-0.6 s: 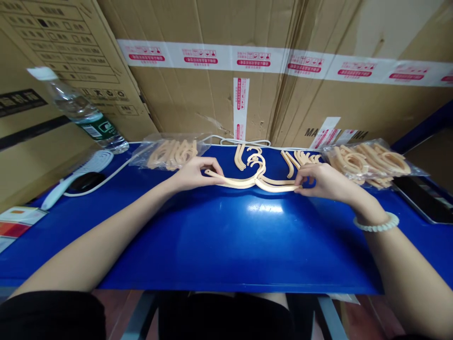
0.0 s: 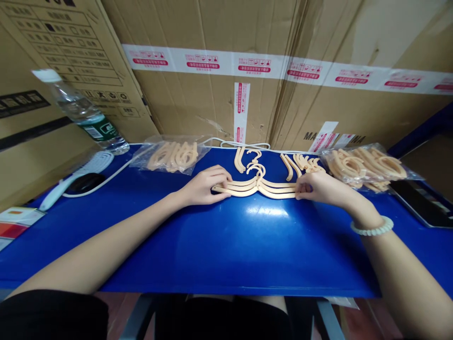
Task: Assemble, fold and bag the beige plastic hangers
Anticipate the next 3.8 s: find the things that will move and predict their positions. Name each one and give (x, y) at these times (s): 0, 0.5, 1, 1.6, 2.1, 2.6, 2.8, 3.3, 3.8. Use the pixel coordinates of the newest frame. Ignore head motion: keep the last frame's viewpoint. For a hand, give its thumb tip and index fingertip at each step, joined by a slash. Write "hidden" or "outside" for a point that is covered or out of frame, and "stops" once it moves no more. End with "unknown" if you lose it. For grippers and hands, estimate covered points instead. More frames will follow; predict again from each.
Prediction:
left hand: (230, 193)/(227, 191) (236, 193)/(243, 190) (233, 191)/(239, 188) (232, 190)/(238, 187) (234, 190)/(238, 186) (235, 192)/(238, 186) (235, 192)/(239, 186) (225, 177)/(227, 178) (224, 176)/(210, 188)
right hand: (297, 196)/(299, 197) (289, 197)/(286, 183) (287, 195)/(284, 188) (287, 193)/(286, 185) (287, 192)/(285, 184) (285, 192)/(286, 180) (285, 189)/(286, 180) (265, 210)/(277, 214) (260, 213)/(271, 217)

